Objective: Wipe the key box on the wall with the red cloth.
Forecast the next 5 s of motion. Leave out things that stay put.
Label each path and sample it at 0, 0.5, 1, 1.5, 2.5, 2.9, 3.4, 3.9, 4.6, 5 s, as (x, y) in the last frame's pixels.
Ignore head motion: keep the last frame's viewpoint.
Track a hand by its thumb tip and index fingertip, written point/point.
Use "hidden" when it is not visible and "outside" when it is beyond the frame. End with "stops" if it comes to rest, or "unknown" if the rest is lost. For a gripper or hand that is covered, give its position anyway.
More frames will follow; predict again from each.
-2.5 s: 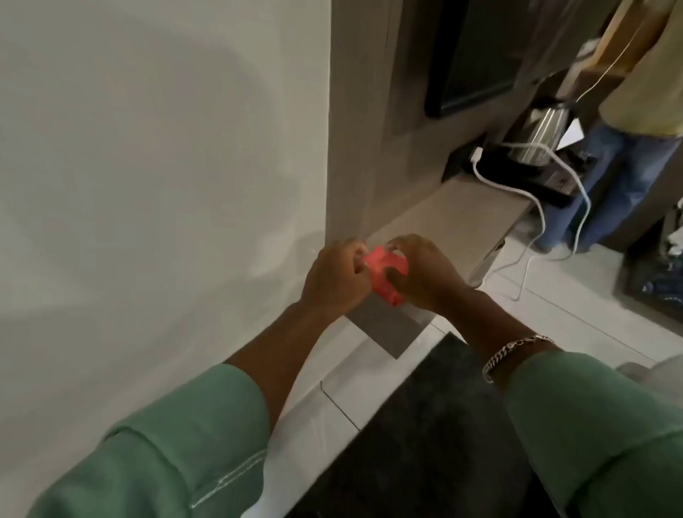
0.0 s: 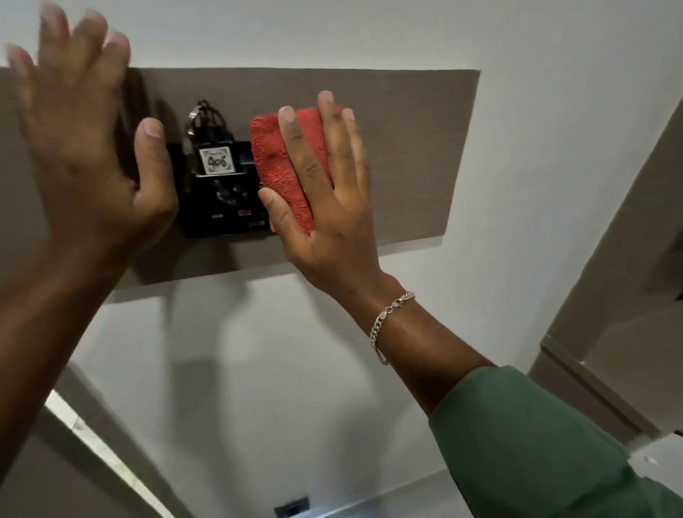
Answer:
folded red cloth: (297, 162) (288, 167) (301, 175) (288, 165) (297, 171) (321, 197) (216, 191) (231, 205) (240, 212) (246, 213)
left hand: (124, 117)/(86, 32) (147, 149)/(101, 63) (151, 149)/(99, 61) (150, 150)/(95, 62) (148, 151)/(94, 69) (146, 147)/(98, 67) (150, 148)/(96, 70) (151, 149)/(96, 67) (165, 254)/(133, 216) (234, 231)/(237, 241)
right hand: (268, 187)/(291, 125) (258, 172)/(282, 123) (273, 180)/(293, 128) (258, 167)/(282, 119) (265, 177)/(287, 126) (301, 201)/(317, 157) (198, 197)/(216, 147) (202, 221)/(218, 167) (220, 232)/(225, 177) (241, 233)/(240, 169)

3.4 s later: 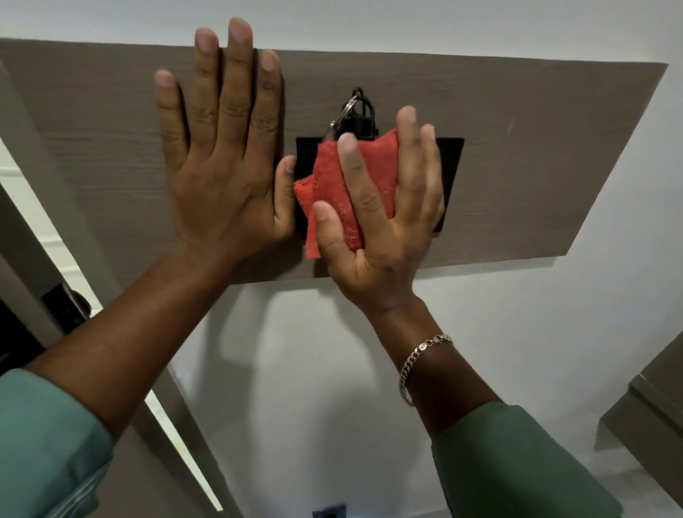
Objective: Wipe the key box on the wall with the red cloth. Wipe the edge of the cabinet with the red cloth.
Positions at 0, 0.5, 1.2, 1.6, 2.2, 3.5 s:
folded red cloth: (349, 192) (358, 208) (362, 215) (369, 217) (498, 292) outside
left hand: (283, 141)/(245, 55) (284, 142)/(247, 51) (285, 256)/(257, 213) (358, 237)/(352, 247) (471, 265)/(478, 290) outside
right hand: (328, 198)/(357, 144) (323, 223)/(352, 165) (335, 236)/(355, 177) (357, 238)/(375, 169) (514, 279)/(547, 234) outside

